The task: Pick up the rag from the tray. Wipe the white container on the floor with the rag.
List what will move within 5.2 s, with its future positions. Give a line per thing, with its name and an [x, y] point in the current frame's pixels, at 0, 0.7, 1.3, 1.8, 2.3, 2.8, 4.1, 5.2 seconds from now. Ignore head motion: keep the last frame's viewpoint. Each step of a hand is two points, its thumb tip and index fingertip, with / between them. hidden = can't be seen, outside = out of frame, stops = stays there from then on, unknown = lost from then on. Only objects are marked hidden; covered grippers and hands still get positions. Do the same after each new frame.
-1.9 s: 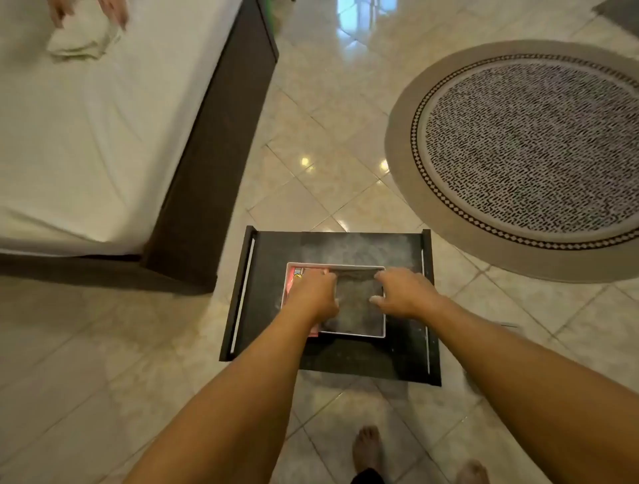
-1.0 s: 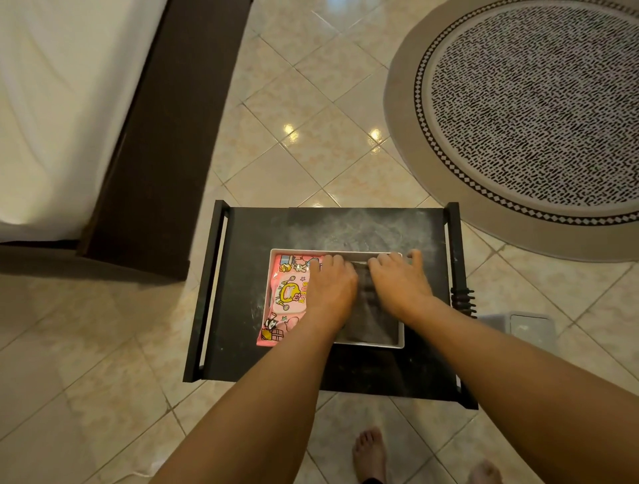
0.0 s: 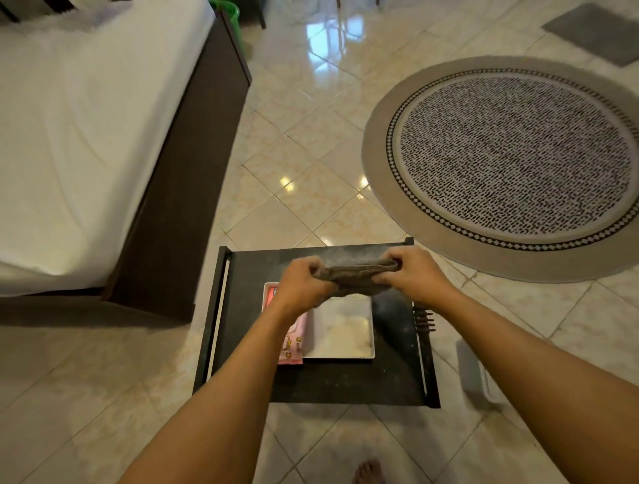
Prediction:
gray folded rag: [355, 276] [556, 362] [498, 370] [487, 370] [483, 378] [481, 373] [483, 384] [479, 379]
left hand: [339, 286]/[333, 282] [523, 327]/[520, 318] [479, 350]/[476, 346] [468, 347]/[463, 341] [502, 385]/[501, 355] [500, 379]/[499, 351] [507, 388]/[504, 361] [498, 381]/[498, 357]
right hand: [374, 278]/[374, 272] [587, 344]/[586, 324] [528, 349]/[530, 333] [511, 367]/[505, 336] [508, 375]/[504, 347] [508, 372]/[502, 345] [507, 372]/[501, 344] [502, 369]/[497, 344]

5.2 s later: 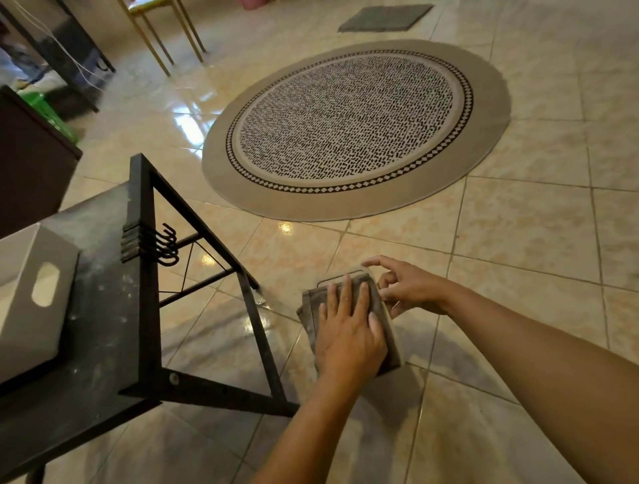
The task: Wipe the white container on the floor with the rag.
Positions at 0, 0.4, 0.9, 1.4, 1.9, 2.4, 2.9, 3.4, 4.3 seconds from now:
gray folded rag: [348, 324] [351, 334] [341, 326] [337, 338] [341, 350] [345, 343] [341, 332] [346, 334] [335, 329]
white lidded container: [358, 321] [357, 320] [355, 320] [350, 320] [349, 318] stops
left hand: [373, 312]/[361, 277] [383, 324]/[363, 286] [372, 313]/[350, 277] [362, 325]/[339, 291] [381, 335]/[353, 297] [378, 329]/[356, 291] [378, 319]/[348, 282] [384, 321]/[351, 282] [364, 315]/[346, 279]

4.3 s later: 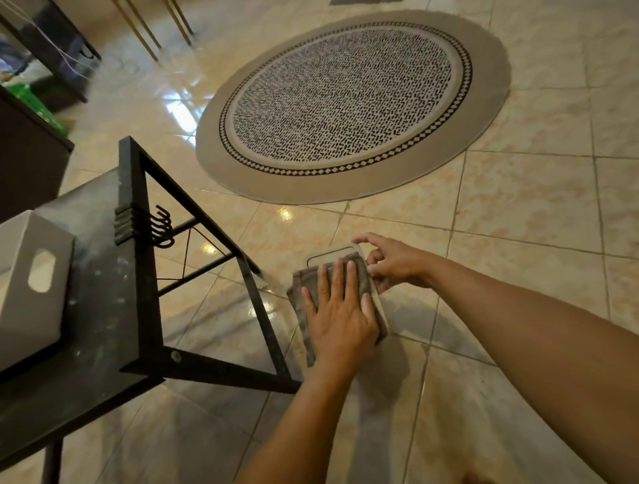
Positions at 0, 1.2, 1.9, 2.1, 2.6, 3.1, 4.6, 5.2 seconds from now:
gray folded rag: [335, 307] [324, 291] [320, 293] [336, 304] [332, 288] [325, 304] [317, 293] [335, 323]
left hand: [364, 292]/[345, 257] [351, 279]/[327, 246] [346, 280]/[321, 247] [371, 289]/[346, 256] [359, 282]/[341, 248] [339, 297]/[318, 265] [345, 283]/[316, 252] [367, 309]/[343, 272]

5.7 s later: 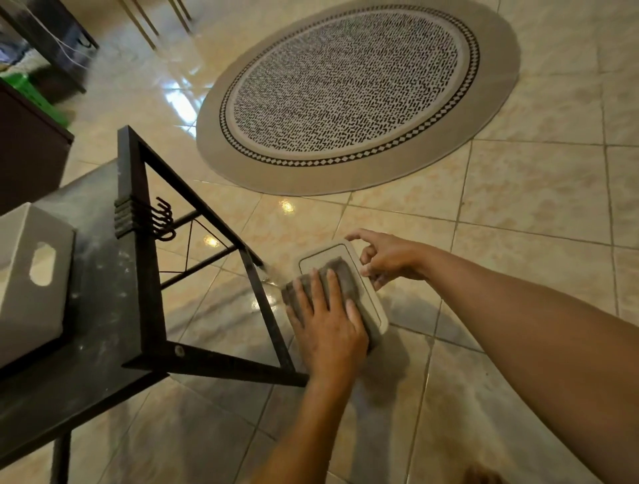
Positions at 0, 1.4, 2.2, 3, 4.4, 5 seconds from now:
gray folded rag: [327, 309] [350, 291] [322, 281] [323, 290] [342, 283] [330, 289]
white lidded container: [341, 293] [370, 283] [351, 279] [341, 278] [335, 284] [330, 281]
left hand: [348, 301]/[324, 268] [375, 293]/[376, 255] [359, 263]/[348, 239] [361, 274]/[348, 244] [373, 275]/[372, 242] [360, 280]/[352, 244]
right hand: [365, 273]/[345, 240] [388, 240]/[365, 228] [385, 262]/[370, 233] [378, 262]/[362, 235] [381, 269]/[360, 238] [376, 265]/[356, 239]

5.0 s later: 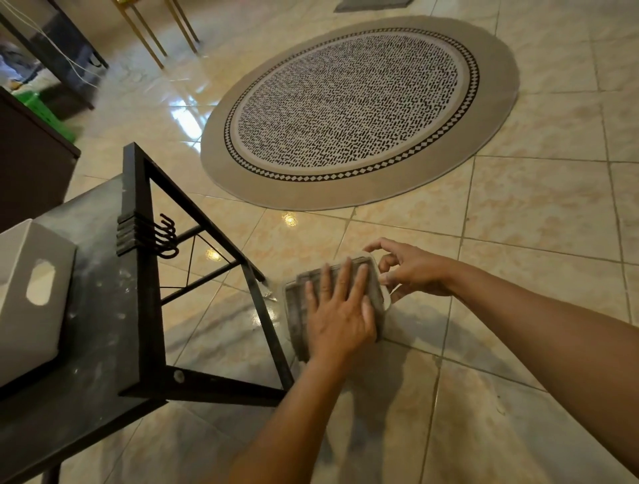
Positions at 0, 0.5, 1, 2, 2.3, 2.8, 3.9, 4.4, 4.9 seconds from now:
gray folded rag: [334, 306] [340, 299] [315, 316] [336, 312] [327, 308] [324, 308] [328, 304] [311, 299] [296, 311]
white lidded container: [334, 298] [335, 301] [335, 297] [329, 296] [328, 296] [328, 296] [324, 300] stops
left hand: [366, 297]/[357, 260] [370, 286]/[368, 253] [342, 299]/[329, 266] [369, 296]/[350, 262] [356, 291]/[338, 257] [355, 292]/[342, 259] [358, 289]/[350, 255] [332, 272]/[322, 243] [320, 292]/[303, 265]
right hand: [382, 282]/[361, 255] [381, 283]/[358, 254] [378, 283]/[359, 253] [375, 281]/[356, 254] [374, 282]/[356, 252] [372, 281]/[355, 253] [370, 282]/[350, 254] stops

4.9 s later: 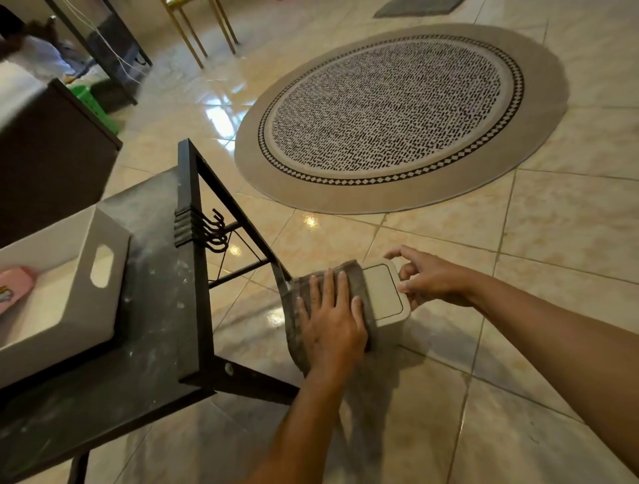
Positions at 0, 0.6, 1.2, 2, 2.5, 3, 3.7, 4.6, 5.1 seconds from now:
gray folded rag: [329, 314] [342, 308] [360, 300] [353, 299] [321, 310] [334, 328] [349, 299] [366, 296] [363, 304]
white lidded container: [353, 302] [352, 300] [349, 304] [346, 301] [349, 301] [360, 303] [362, 290] [391, 296] [386, 302]
left hand: [355, 298]/[338, 269] [356, 296]/[344, 264] [384, 290]/[376, 255] [378, 283]/[370, 251] [335, 291]/[315, 262] [357, 306]/[335, 274] [378, 289]/[365, 256] [393, 284]/[383, 251] [380, 285]/[371, 255]
right hand: [400, 289]/[382, 260] [397, 289]/[381, 259] [397, 292]/[378, 263] [395, 290]/[376, 259] [393, 288]/[377, 259] [399, 283]/[379, 259] [409, 262]/[398, 252] [413, 279]/[398, 235] [416, 292]/[388, 245]

